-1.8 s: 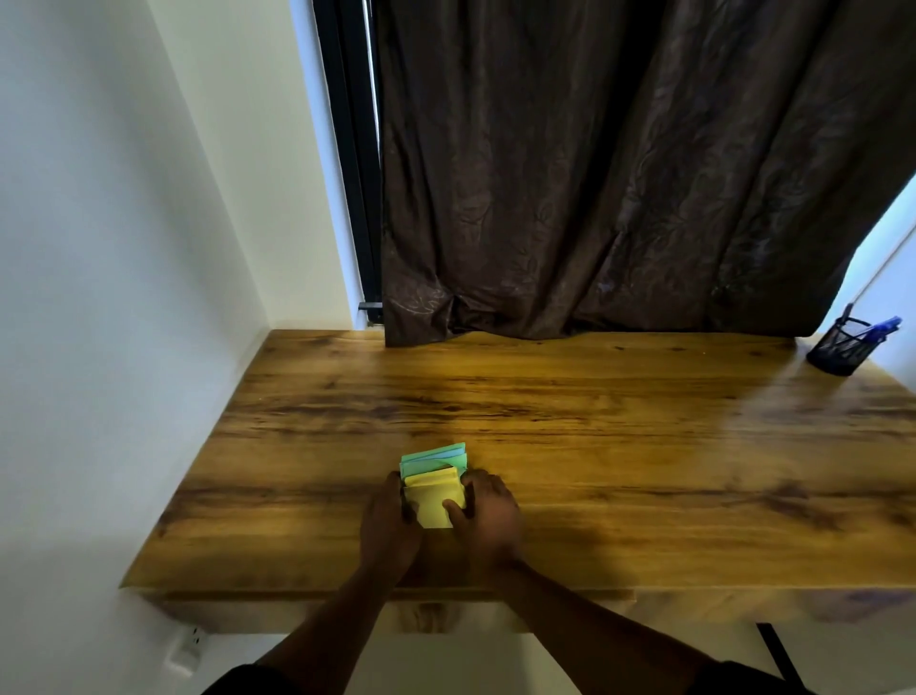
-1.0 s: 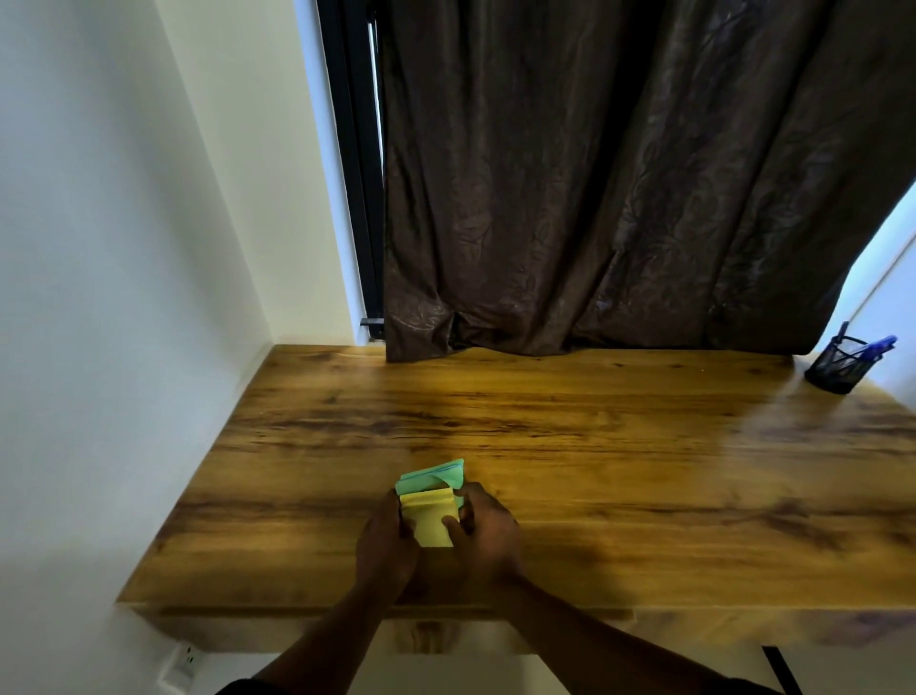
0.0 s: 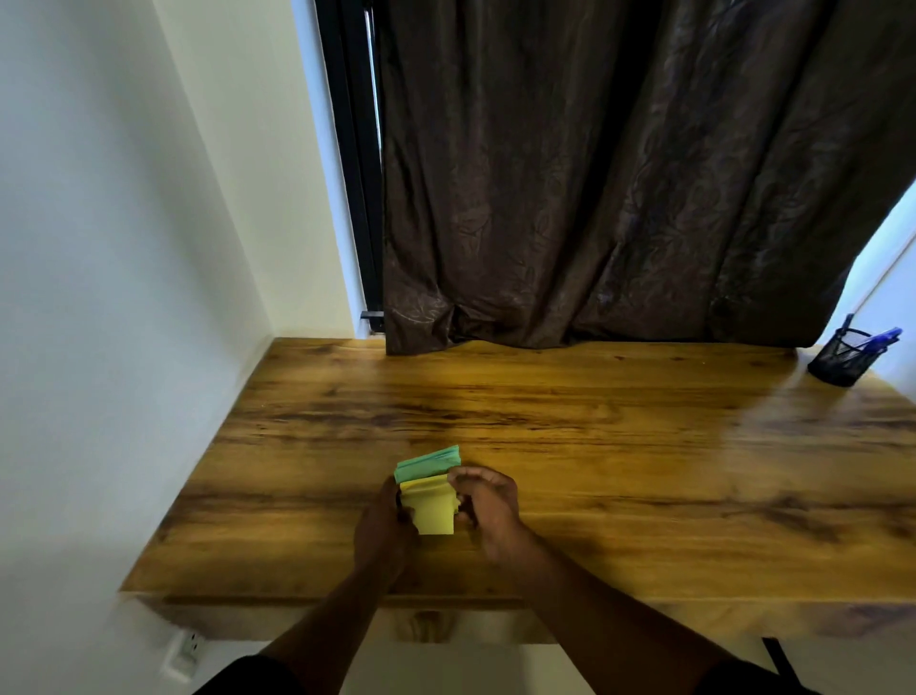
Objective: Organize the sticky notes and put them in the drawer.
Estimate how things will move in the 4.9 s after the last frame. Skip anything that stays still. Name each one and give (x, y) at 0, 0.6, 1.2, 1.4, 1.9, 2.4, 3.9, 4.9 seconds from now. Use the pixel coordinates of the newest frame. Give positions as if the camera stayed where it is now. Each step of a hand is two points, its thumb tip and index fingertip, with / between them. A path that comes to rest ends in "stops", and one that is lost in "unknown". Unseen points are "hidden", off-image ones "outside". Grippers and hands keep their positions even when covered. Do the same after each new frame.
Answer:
stack of yellow and green sticky notes: (428, 492) (431, 493) (427, 492) (428, 489) (427, 490) (426, 491) (428, 524) (427, 525)
left hand: (408, 513)/(405, 472) (407, 508)/(408, 477) (409, 507)/(405, 487) (412, 503)/(405, 480) (411, 509)/(401, 479) (409, 509)/(398, 486) (402, 522)/(387, 515) (327, 616)/(377, 623)
right hand: (449, 481)/(451, 475) (439, 498)/(457, 469) (432, 505)/(452, 476) (435, 500)/(451, 474) (436, 504)/(458, 472) (432, 504)/(453, 472) (444, 520)/(457, 509) (497, 629)/(485, 644)

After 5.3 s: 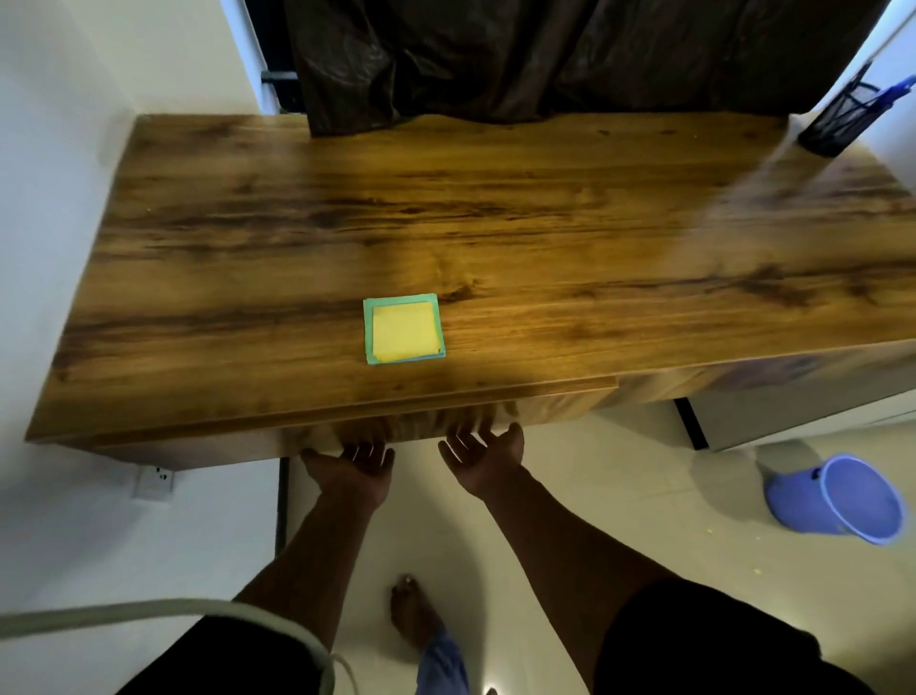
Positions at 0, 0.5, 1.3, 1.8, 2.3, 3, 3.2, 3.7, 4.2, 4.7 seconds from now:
stack of yellow and green sticky notes: (404, 330) (404, 330) (404, 330) (404, 330) (404, 330) (404, 330) (404, 330) (400, 330) (399, 334) (390, 460)
wooden desk drawer: (369, 428) (367, 464) (375, 553) (374, 582) (391, 575) stops
left hand: (308, 438)/(363, 424) (306, 491)/(363, 472) (308, 635)/(371, 597) (307, 676)/(372, 635) outside (400, 434)/(386, 439) (385, 375)/(361, 355) (385, 349)/(352, 333) (389, 367)/(357, 351) (368, 479)/(362, 471)
right hand: (507, 417)/(468, 416) (514, 459)/(475, 464) (542, 582)/(494, 583) (551, 622)/(500, 625) (520, 676)/(493, 684) (466, 438)/(467, 434) (439, 374)/(455, 370) (411, 328)/(436, 313) (406, 350)/(434, 322) (398, 492)/(418, 447)

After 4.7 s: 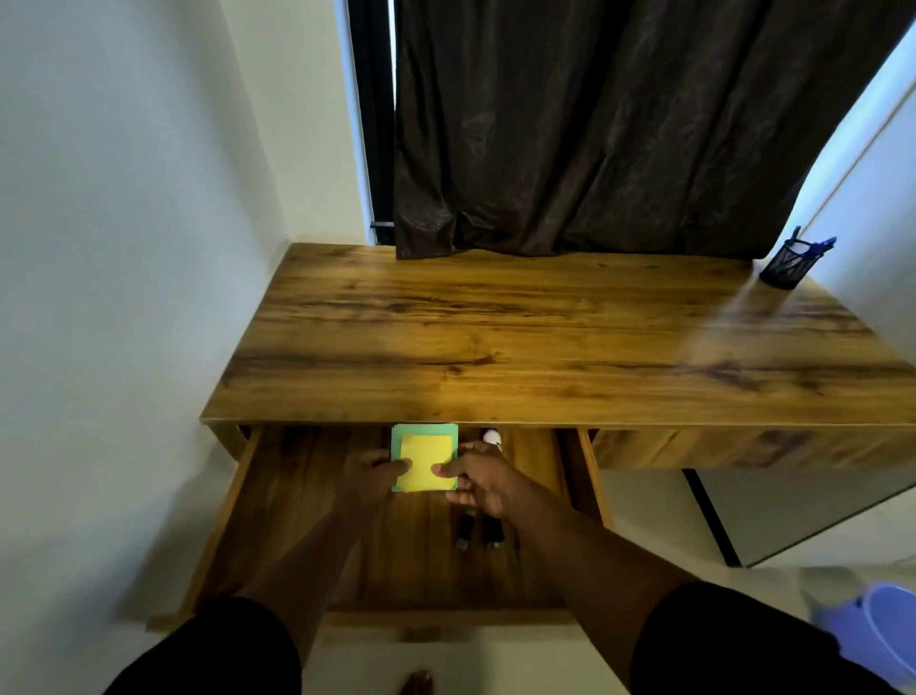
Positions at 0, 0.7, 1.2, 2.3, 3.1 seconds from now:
stack of yellow and green sticky notes: (425, 457) (420, 553) (416, 556) (420, 534) (420, 534)
wooden desk drawer: (408, 609) (408, 609) (408, 609) (408, 572) (417, 486)
left hand: (409, 465)/(405, 462) (408, 561)/(381, 539) (408, 551)/(383, 532) (416, 608)/(406, 474) (419, 487)/(414, 390)
right hand: (428, 474)/(445, 453) (436, 562)/(456, 537) (436, 558)/(448, 546) (465, 589)/(464, 482) (461, 478)/(468, 396)

